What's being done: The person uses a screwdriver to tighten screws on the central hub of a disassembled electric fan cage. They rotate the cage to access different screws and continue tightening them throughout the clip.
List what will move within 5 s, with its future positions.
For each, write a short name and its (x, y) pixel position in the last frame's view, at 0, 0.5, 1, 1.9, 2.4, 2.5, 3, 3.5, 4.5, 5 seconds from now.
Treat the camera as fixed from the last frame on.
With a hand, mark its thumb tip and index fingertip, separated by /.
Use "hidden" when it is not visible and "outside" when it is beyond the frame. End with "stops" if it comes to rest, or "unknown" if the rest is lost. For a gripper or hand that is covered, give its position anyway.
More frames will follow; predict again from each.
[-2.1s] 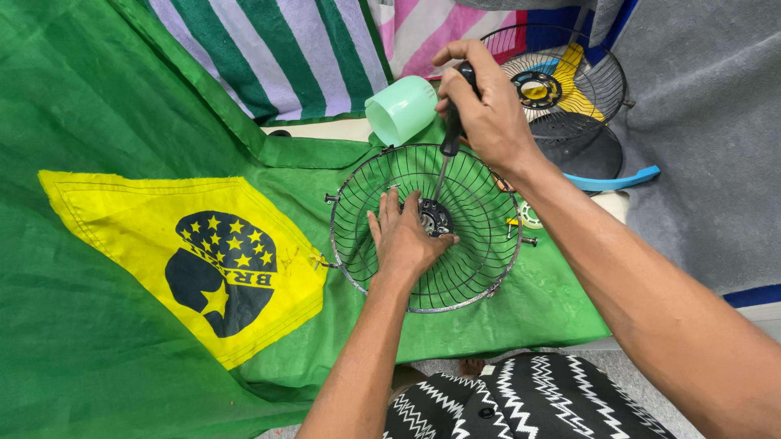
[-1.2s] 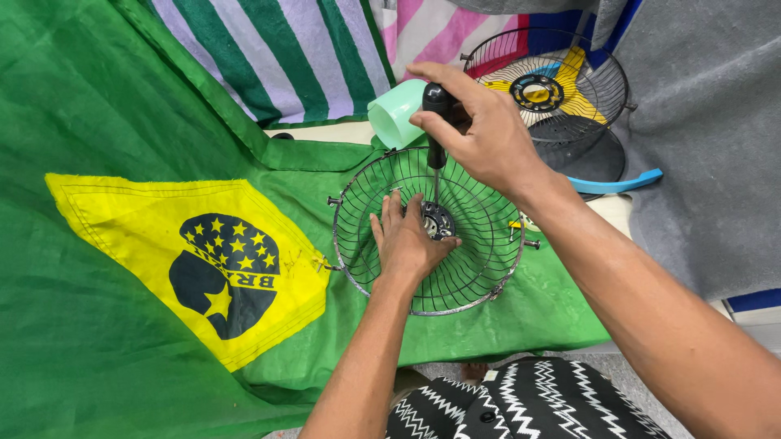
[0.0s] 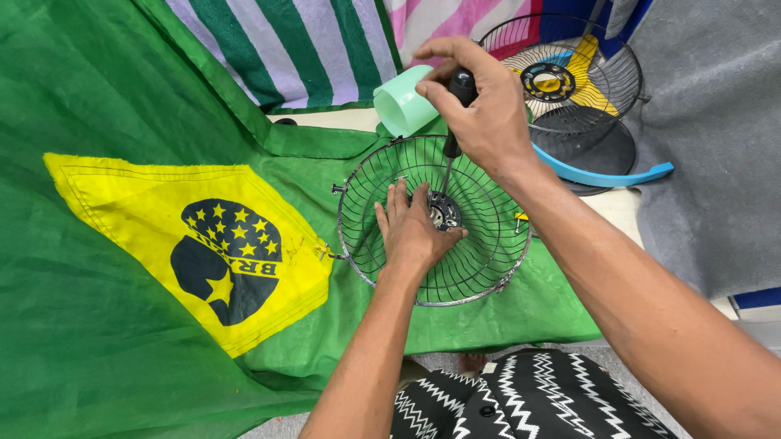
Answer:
left hand: (465, 236)/(421, 184) (466, 235)/(421, 182) (466, 231)/(422, 179) (451, 224)/(432, 186) (451, 217)/(433, 186) (451, 217)/(433, 186) (450, 213)/(431, 184) (452, 214)/(433, 185) (447, 207)/(432, 179) (430, 181)/(429, 169)
right hand: (424, 89)/(427, 60) (440, 116)/(439, 75) (437, 79)/(453, 74) (439, 100)/(443, 70) (464, 111)/(453, 83) (464, 110)/(457, 91) (449, 114)/(492, 109) (478, 127)/(462, 90) (471, 124)/(460, 89) (443, 109)/(453, 68)

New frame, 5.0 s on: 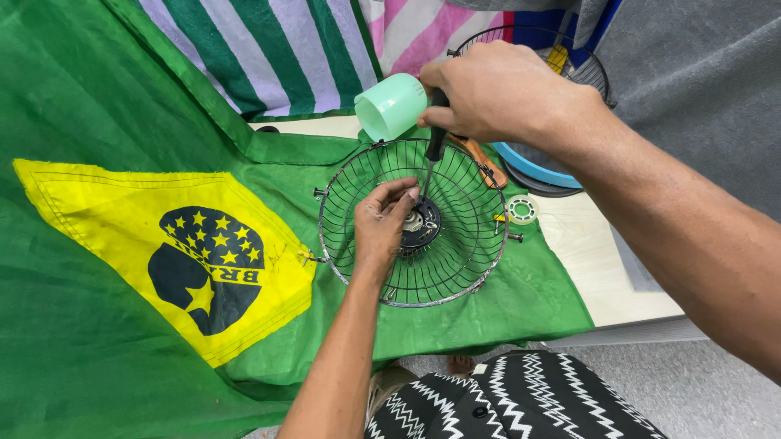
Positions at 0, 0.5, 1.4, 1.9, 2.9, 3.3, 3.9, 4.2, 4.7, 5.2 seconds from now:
black-handled screwdriver: (436, 144) (438, 145) (436, 148) (443, 145) (448, 149) (447, 143) (451, 146) (428, 147) stops
right hand: (422, 124)/(431, 85) (439, 119)/(435, 92) (426, 115)/(461, 100) (443, 114)/(454, 95) (465, 131)/(467, 92) (442, 117)/(458, 85) (465, 131)/(456, 104) (448, 139)/(429, 121) (419, 128)/(444, 105) (420, 138)/(430, 122)

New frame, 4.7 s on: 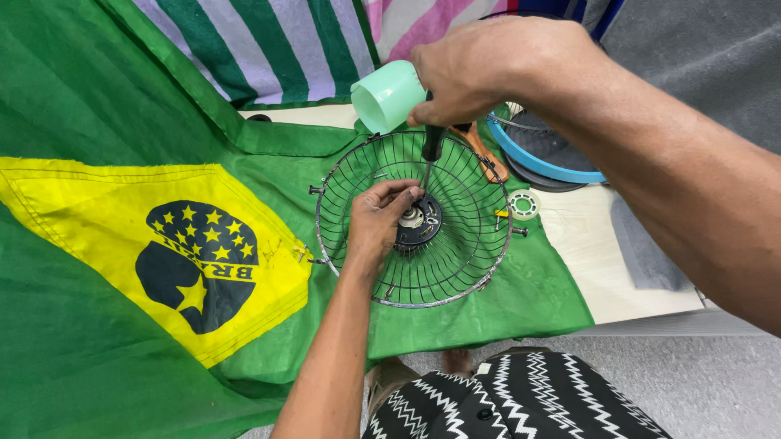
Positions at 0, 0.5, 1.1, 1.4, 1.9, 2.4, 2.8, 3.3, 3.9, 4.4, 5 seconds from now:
left hand: (414, 191)/(416, 182) (414, 191)/(417, 182) (414, 201)/(394, 172) (446, 265)/(390, 185) (444, 265)/(391, 186) (446, 264)/(389, 186) (446, 262)/(388, 185) (447, 262)/(386, 187) (447, 260)/(385, 184) (447, 266)/(401, 188) (449, 264)/(399, 185)
right hand: (423, 119)/(449, 95) (424, 129)/(434, 113) (444, 140)/(437, 96) (440, 132)/(429, 91) (443, 132)/(431, 93) (444, 142)/(434, 107) (429, 128)/(465, 105) (442, 124)/(445, 108) (462, 126)/(456, 85) (428, 115)/(455, 102) (438, 119)/(444, 105)

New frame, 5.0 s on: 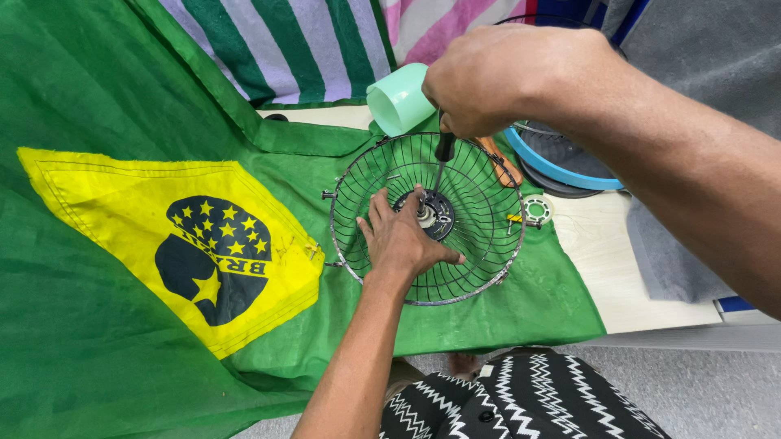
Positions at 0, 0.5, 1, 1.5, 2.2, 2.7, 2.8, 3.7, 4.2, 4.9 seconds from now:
right hand: (457, 123)/(463, 109) (463, 145)/(471, 76) (466, 131)/(459, 115) (461, 122)/(456, 81) (471, 132)/(482, 103) (429, 116)/(465, 101) (443, 142)/(476, 116) (458, 129)/(466, 112) (460, 131)/(449, 105) (467, 134)/(466, 108)

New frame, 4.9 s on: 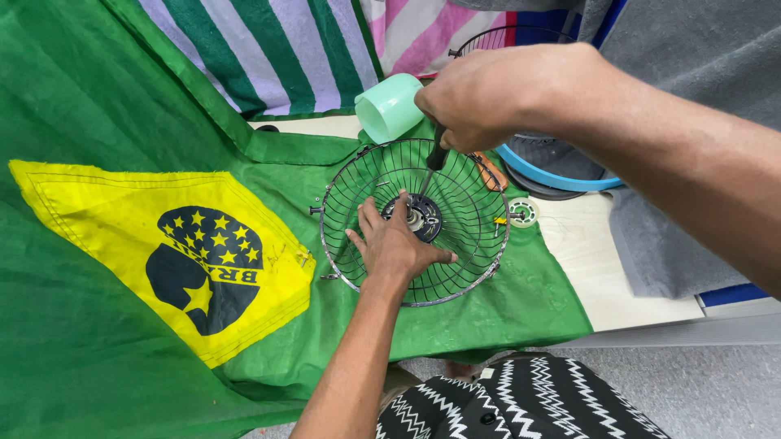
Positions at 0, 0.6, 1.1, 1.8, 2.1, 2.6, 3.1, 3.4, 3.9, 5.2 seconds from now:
black-handled screwdriver: (438, 152) (435, 152) (433, 150) (437, 156) (435, 153) (436, 145) (424, 147) (420, 150) (439, 152) (435, 147)
left hand: (456, 262)/(398, 192) (453, 265)/(400, 191) (457, 263)/(400, 194) (449, 245)/(406, 197) stops
right hand: (453, 140)/(452, 115) (457, 141)/(451, 110) (419, 126)/(448, 117) (445, 159)/(459, 130) (445, 147)/(463, 132) (428, 126)/(457, 130) (450, 133)/(439, 117) (444, 138)/(443, 124) (435, 132)/(481, 122) (446, 141)/(455, 86)

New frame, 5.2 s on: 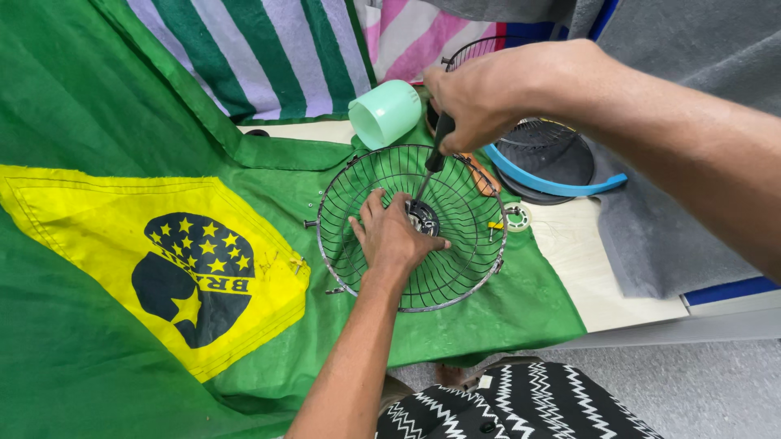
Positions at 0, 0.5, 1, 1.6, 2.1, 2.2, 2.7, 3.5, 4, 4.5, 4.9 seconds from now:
black-handled screwdriver: (438, 154) (422, 163) (431, 154) (430, 158) (428, 167) (426, 177) (429, 162) (430, 165) (433, 168) (438, 168) (434, 190)
right hand: (450, 148)/(457, 95) (443, 146)/(436, 140) (431, 135)/(461, 118) (466, 137)/(475, 125) (419, 140)/(458, 130) (415, 151)/(469, 159) (442, 157)/(435, 128) (445, 163)/(463, 138) (444, 164)/(489, 147) (472, 178)/(449, 151) (474, 196)/(477, 184)

